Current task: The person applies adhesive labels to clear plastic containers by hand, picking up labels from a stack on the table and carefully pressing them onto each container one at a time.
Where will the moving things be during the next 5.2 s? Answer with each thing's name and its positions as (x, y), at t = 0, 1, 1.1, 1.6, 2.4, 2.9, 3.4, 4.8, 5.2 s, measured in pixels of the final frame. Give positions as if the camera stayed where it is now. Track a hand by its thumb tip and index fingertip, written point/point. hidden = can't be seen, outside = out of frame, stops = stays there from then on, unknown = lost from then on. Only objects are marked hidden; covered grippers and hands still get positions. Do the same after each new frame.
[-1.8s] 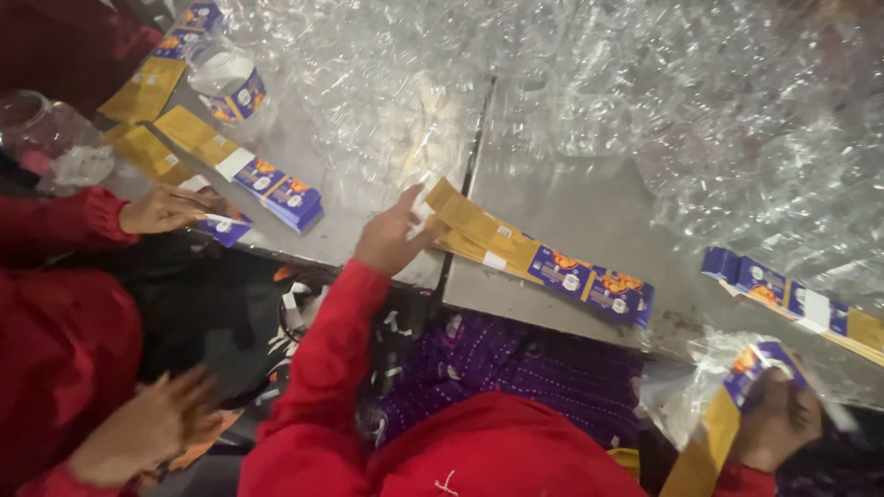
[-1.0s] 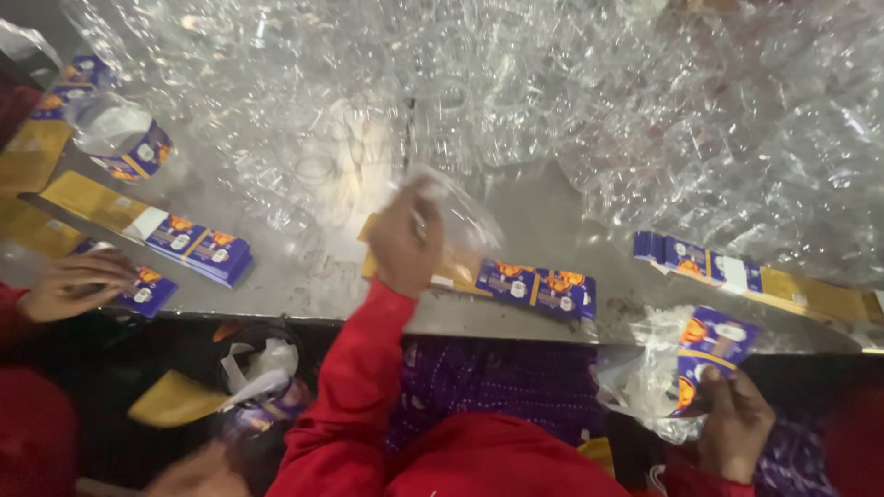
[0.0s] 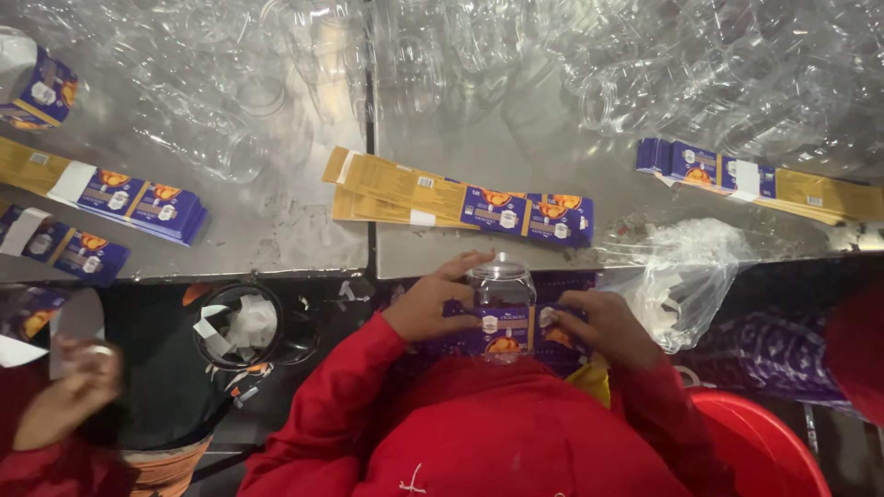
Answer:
clear plastic jar: (501, 308) (527, 231) (509, 203) (523, 277) (681, 432) hidden hidden hidden hidden
purple and gold label: (518, 329) (525, 242) (509, 242) (540, 289) (683, 438) hidden hidden hidden hidden
purple and gold label: hidden hidden hidden hidden (469, 189) (445, 187) (549, 276) (516, 331) (517, 305)
left hand: (477, 325)/(463, 314) (464, 239)/(459, 223) (466, 238)/(448, 231) (503, 290)/(486, 279) (559, 231)/(552, 208) (527, 217)/(522, 211) (543, 281)/(547, 269) (536, 306)/(546, 287) (519, 288)/(522, 272)
right hand: (556, 313)/(563, 317) (548, 296)/(544, 283) (544, 309)/(546, 274) (570, 288)/(574, 278) (672, 361)/(705, 325) (588, 341)/(592, 304) (594, 319)/(595, 279) (560, 296)/(559, 283) (633, 266)/(620, 263)

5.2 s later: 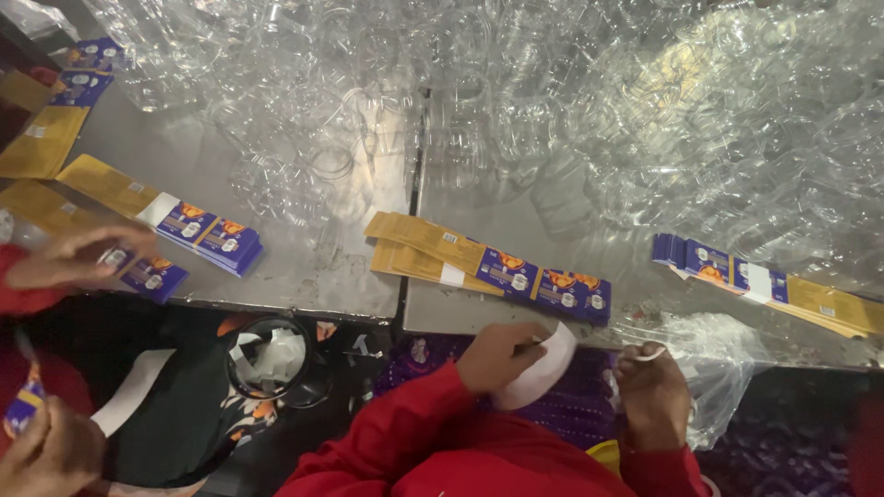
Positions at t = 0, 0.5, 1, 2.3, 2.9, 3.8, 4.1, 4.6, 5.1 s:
clear plastic jar: hidden hidden hidden hidden hidden (520, 388) (525, 383) (529, 390) (558, 351)
purple and gold label: (541, 370) (485, 320) (557, 385) (579, 384) (662, 413) (648, 386) (573, 435) (533, 406) (574, 350)
left hand: (543, 355)/(547, 340) (461, 266)/(466, 254) (562, 377)/(569, 358) (563, 378)/(581, 364) (501, 218)/(521, 204) (524, 340)/(508, 332) (504, 391)/(508, 384) (506, 391)/(499, 358) (507, 318)/(508, 312)
right hand: (652, 348)/(639, 344) (607, 373)/(594, 373) (589, 366)/(591, 354) (705, 392)/(705, 385) (643, 382)/(636, 375) (664, 390)/(659, 390) (596, 424)/(598, 430) (564, 390)/(563, 379) (567, 389)/(566, 373)

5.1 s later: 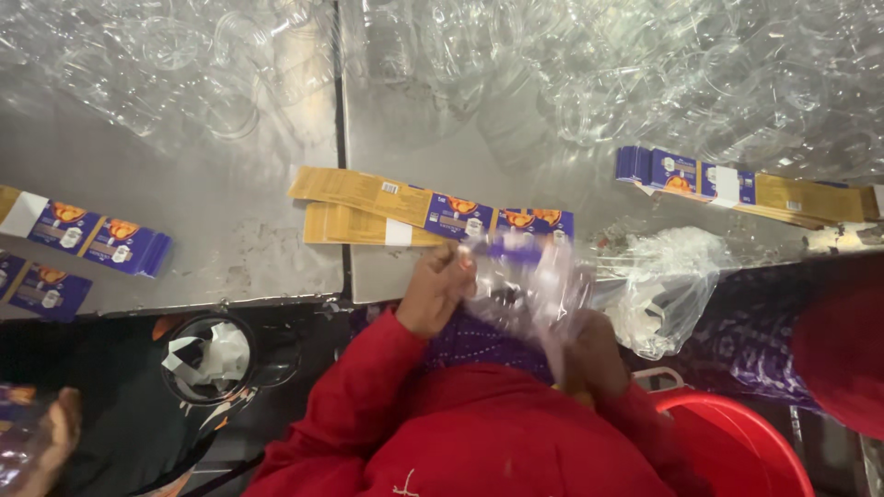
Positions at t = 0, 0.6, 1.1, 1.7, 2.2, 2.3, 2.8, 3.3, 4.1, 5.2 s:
clear plastic jar: (530, 284) (532, 299) (563, 331) (659, 437) hidden hidden hidden hidden hidden hidden
purple and gold label: (546, 283) (545, 311) (574, 339) hidden hidden hidden hidden hidden hidden hidden
purple and gold label: hidden hidden hidden (436, 207) (455, 221) (463, 249) (536, 351) (531, 334) (493, 277) (526, 346)
left hand: (472, 261)/(473, 254) (513, 305)/(494, 299) (564, 341)/(561, 320) (509, 249)/(512, 235) (504, 230)/(498, 233) (521, 265)/(519, 266) (548, 329)/(554, 314) (544, 316)/(551, 301) (435, 222)/(440, 201) (543, 309)/(546, 298)
right hand: (543, 321)/(540, 305) (571, 314)/(574, 305) (559, 363)/(579, 285) (641, 369)/(649, 356) (578, 339)/(583, 310) (585, 331)/(591, 297) (566, 322)/(570, 308) (579, 312)/(581, 295) (575, 338)/(569, 338) (561, 308)/(562, 296)

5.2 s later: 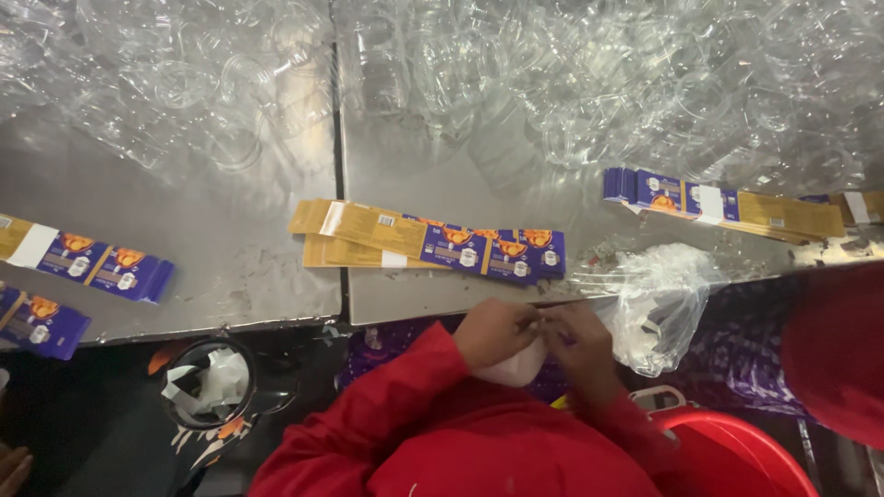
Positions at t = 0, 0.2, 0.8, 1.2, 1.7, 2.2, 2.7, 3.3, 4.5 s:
clear plastic jar: hidden hidden hidden hidden hidden (244, 73) (387, 143) (449, 316) (494, 331)
purple and gold label: (517, 364) (514, 364) (521, 323) (614, 394) (750, 313) (714, 320) (633, 311) (635, 350) (511, 326)
left hand: (532, 328)/(535, 317) (528, 329)/(541, 316) (506, 319)/(515, 303) (569, 368)/(604, 341) (367, 129)/(353, 99) (305, 106)/(263, 50) (409, 187)/(385, 119) (470, 308)/(445, 259) (471, 319)/(468, 284)
right hand: (550, 326)/(550, 314) (552, 324)/(551, 314) (652, 315)/(654, 305) (575, 330)/(564, 329) (727, 323)/(725, 322) (709, 323)/(705, 323) (652, 299)/(647, 302) (649, 316)/(644, 309) (521, 355)/(523, 302)

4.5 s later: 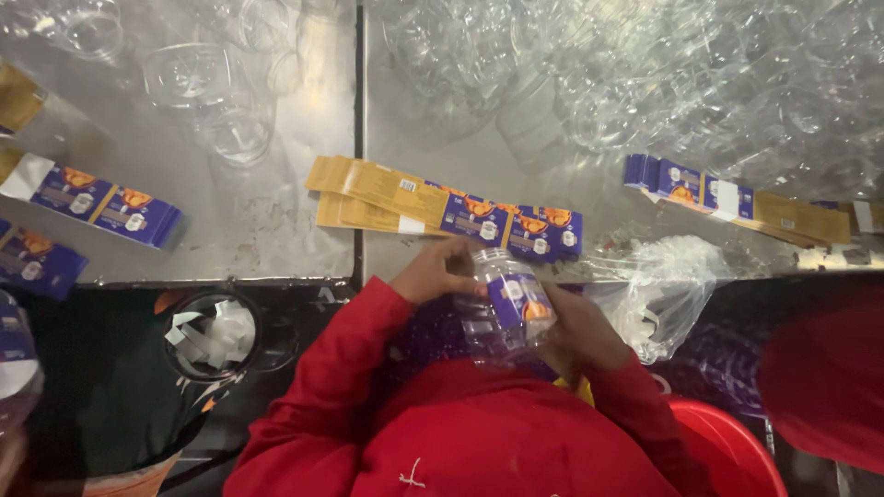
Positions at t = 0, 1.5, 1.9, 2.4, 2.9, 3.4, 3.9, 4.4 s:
clear plastic jar: (501, 306) (570, 328) (654, 445) hidden hidden hidden hidden hidden
purple and gold label: (522, 304) (576, 342) hidden hidden hidden hidden hidden hidden
purple and gold label: hidden hidden (448, 201) (444, 208) (540, 336) (548, 323) (508, 267) (551, 343)
left hand: (482, 293)/(481, 257) (559, 329)/(559, 307) (517, 253)/(524, 227) (510, 234)/(503, 228) (554, 328)/(554, 315) (544, 312)/(555, 296) (482, 219)/(485, 207) (555, 334)/(554, 324)
right hand: (528, 334)/(535, 281) (564, 357)/(584, 291) (649, 379)/(655, 364) (574, 363)/(574, 332) (581, 308)/(577, 296) (584, 298)/(577, 298) (527, 358)/(521, 353) (574, 308)/(569, 312)

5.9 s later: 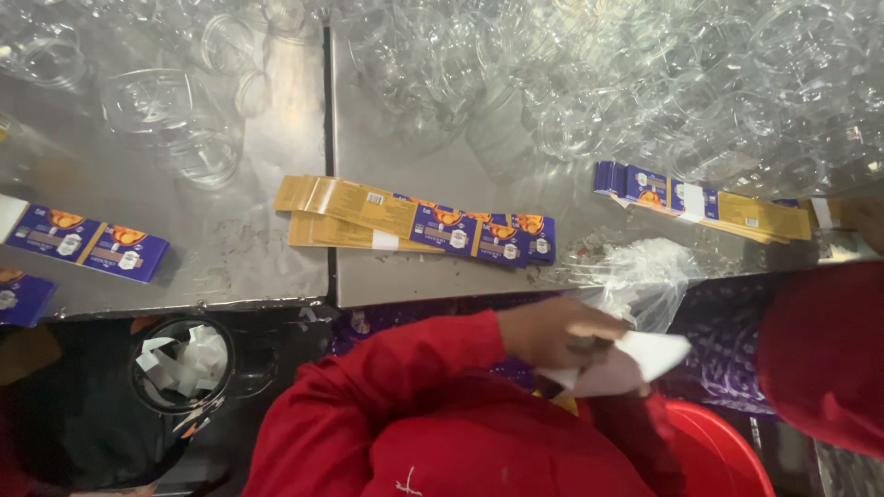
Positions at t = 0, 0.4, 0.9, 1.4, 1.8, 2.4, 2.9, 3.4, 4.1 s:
clear plastic jar: hidden hidden hidden (500, 278) (506, 327) (508, 333) (523, 314) (514, 285) (527, 278)
purple and gold label: (628, 363) (715, 336) (699, 329) (645, 323) (549, 382) (511, 354) (533, 286) (537, 297) (547, 279)
left hand: (606, 362)/(632, 340) (483, 126)/(483, 81) (454, 86)/(421, 47) (511, 236)/(508, 218) (497, 355)/(497, 336) (481, 337)/(476, 303) (484, 279)/(488, 267) (497, 306)/(487, 279) (521, 307)/(495, 283)
right hand: (560, 347)/(552, 341) (697, 335)/(692, 331) (697, 334)/(691, 342) (653, 327)/(649, 320) (569, 367)/(570, 373) (538, 333)/(531, 310) (535, 335)/(534, 301) (555, 330)/(551, 314) (568, 318)/(551, 312)

